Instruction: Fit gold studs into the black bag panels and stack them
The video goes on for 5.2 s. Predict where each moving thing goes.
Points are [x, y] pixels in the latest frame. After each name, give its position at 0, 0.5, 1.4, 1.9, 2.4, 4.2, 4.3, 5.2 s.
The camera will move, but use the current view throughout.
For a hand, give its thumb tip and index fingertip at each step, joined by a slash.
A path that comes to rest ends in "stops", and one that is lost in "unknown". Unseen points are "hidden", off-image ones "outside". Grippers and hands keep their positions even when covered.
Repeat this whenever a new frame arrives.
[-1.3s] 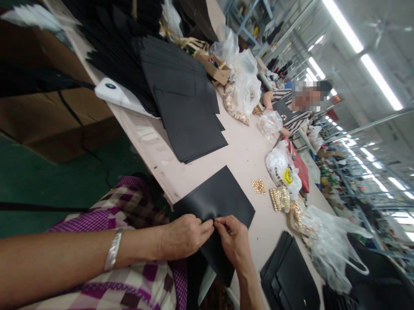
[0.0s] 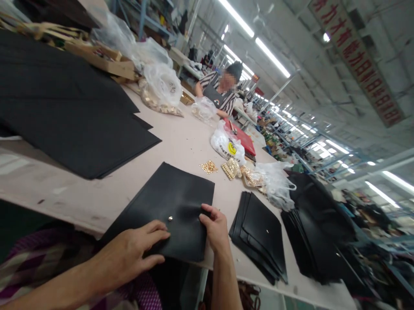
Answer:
black bag panel: [168, 215] [258, 232] hidden hidden [253, 220] stops
black bag panel: [87, 127] [87, 127] [96, 141] [112, 189] [128, 199] [162, 197] [164, 205] [160, 207]
gold stud: [170, 218] [262, 231] hidden hidden hidden [260, 228] stops
handful of gold stud posts: hidden [155, 233] [37, 218] [1, 232] hidden hidden hidden hidden
left hand: [155, 250]/[170, 238] [156, 239]/[171, 221] [67, 205]/[80, 199] [44, 209]/[54, 208] [98, 179]/[86, 197] [132, 227]/[166, 201] [138, 235]/[169, 211] [154, 251]/[165, 219]
right hand: [203, 214]/[204, 205] [267, 227]/[269, 221] [109, 158]/[105, 160] [119, 205]/[115, 216] [132, 189]/[139, 188] unknown

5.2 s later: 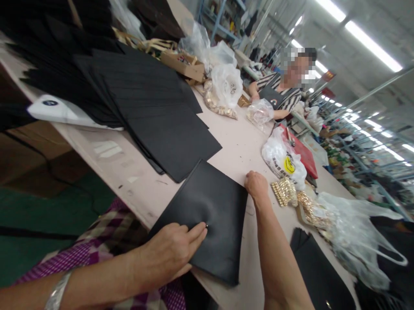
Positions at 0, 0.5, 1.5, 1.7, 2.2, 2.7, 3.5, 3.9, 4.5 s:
black bag panel: [206, 222] [202, 223] [202, 219] [202, 218] [211, 233] [328, 290] stops
black bag panel: [178, 142] [178, 142] [178, 142] [178, 142] [178, 142] [178, 142] [178, 142] [178, 142] [180, 156]
gold stud: hidden [207, 226] [209, 228] [207, 226] [212, 233] hidden hidden hidden hidden
handful of gold stud posts: hidden hidden hidden hidden hidden [182, 239] hidden hidden [107, 176]
left hand: [190, 268]/[207, 234] [193, 266]/[205, 236] [192, 256]/[202, 238] [192, 253]/[203, 240] [191, 257]/[210, 233] [183, 243]/[195, 205] [158, 245]/[171, 202] [139, 222]/[149, 175] [122, 171]/[130, 162]
right hand: [251, 177]/[248, 175] [212, 227]/[209, 229] [209, 226]/[210, 229] [209, 224]/[214, 220] [249, 233]/[250, 223] unknown

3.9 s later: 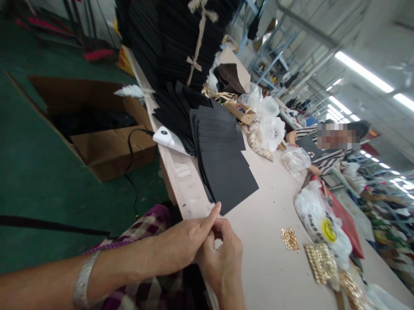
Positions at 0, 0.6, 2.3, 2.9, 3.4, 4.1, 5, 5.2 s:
black bag panel: [230, 181] [227, 187] [241, 254] [236, 253] [240, 255] [234, 255] [238, 253] [242, 250]
left hand: [197, 244]/[220, 206] [200, 195]/[197, 185] [213, 273]/[240, 257] [203, 279]/[233, 263] [216, 298]/[236, 269] [220, 301]/[229, 277] [220, 276]/[225, 283] [218, 270]/[230, 281]
right hand: [212, 231]/[206, 226] [226, 189]/[221, 191] [271, 257]/[268, 247] [304, 251]/[298, 247] unknown

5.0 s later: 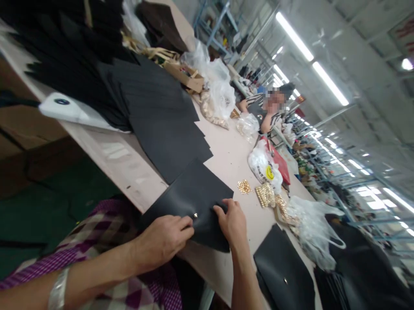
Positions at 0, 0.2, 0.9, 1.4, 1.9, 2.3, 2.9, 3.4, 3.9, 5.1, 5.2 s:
black bag panel: [194, 211] [196, 207] [238, 234] [280, 259] stops
black bag panel: [169, 145] [169, 145] [169, 145] [169, 145] [170, 152] [160, 183] [153, 215] [166, 204] [203, 217] [197, 217] [196, 218]
gold stud: [195, 215] [190, 210] hidden hidden hidden hidden hidden hidden [294, 286] stops
gold stud: hidden hidden hidden hidden hidden hidden hidden hidden hidden [212, 212] [205, 219]
handful of gold stud posts: hidden hidden [187, 237] [176, 237] [138, 226] [104, 216] hidden hidden hidden hidden hidden
left hand: [182, 235]/[188, 237] [180, 231]/[193, 235] [186, 241]/[200, 213] [173, 246]/[189, 204] [149, 201]/[156, 191] [132, 202]/[133, 200] [137, 214]/[134, 236] [153, 220]/[168, 208] [174, 242]/[201, 223] [185, 258]/[198, 228] [185, 257]/[198, 229]
right hand: [214, 208]/[218, 204] [224, 214]/[229, 204] unknown

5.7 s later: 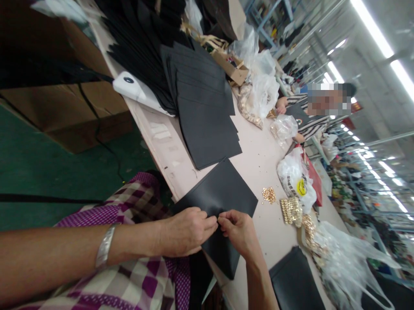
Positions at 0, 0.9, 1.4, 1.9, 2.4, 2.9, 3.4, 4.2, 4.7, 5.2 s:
black bag panel: [218, 215] [223, 213] [240, 236] [321, 301] stops
black bag panel: [210, 139] [210, 139] [210, 139] [210, 139] [210, 139] [210, 139] [210, 140] [182, 197] [182, 194] [226, 208]
gold stud: [219, 218] [220, 217] [234, 232] hidden hidden hidden hidden hidden hidden hidden
left hand: [202, 248]/[215, 230] [204, 239]/[216, 232] [210, 246]/[231, 223] [208, 238]/[225, 204] [195, 228]/[216, 195] [192, 218]/[212, 185] [174, 166]/[176, 163] [168, 190]/[164, 206] [172, 197]/[168, 211] [194, 222]/[223, 209]
right hand: [220, 218]/[218, 222] [238, 216]/[244, 212] [271, 262]/[272, 247] [278, 284]/[278, 271] [203, 231]/[198, 225] [200, 211]/[196, 207] [211, 146]/[206, 146] [184, 192]/[183, 194] [186, 191]/[191, 189] [245, 206]/[243, 198]

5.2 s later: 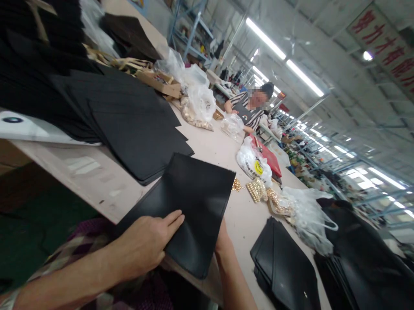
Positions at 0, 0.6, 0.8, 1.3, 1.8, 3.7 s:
black bag panel: [184, 215] [182, 220] [179, 223] [176, 222] [177, 223] [276, 273]
gold stud: hidden hidden [232, 189] [178, 223] [177, 225] hidden
left hand: [153, 244]/[185, 217] [163, 260]/[182, 230] [166, 263]/[181, 230] [168, 263]/[177, 233] [168, 262]/[176, 236] [171, 252]/[179, 211]
right hand: [203, 205]/[201, 198] [231, 195]/[229, 196] [232, 193]/[231, 193] [180, 222]/[178, 226] [179, 223]/[178, 228] [260, 257]/[261, 246]

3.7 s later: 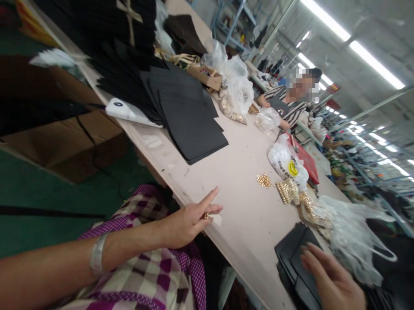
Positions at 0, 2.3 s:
black bag panel: [195, 131] [192, 186]
right hand: [289, 249]/[290, 241] [186, 181]/[187, 184]

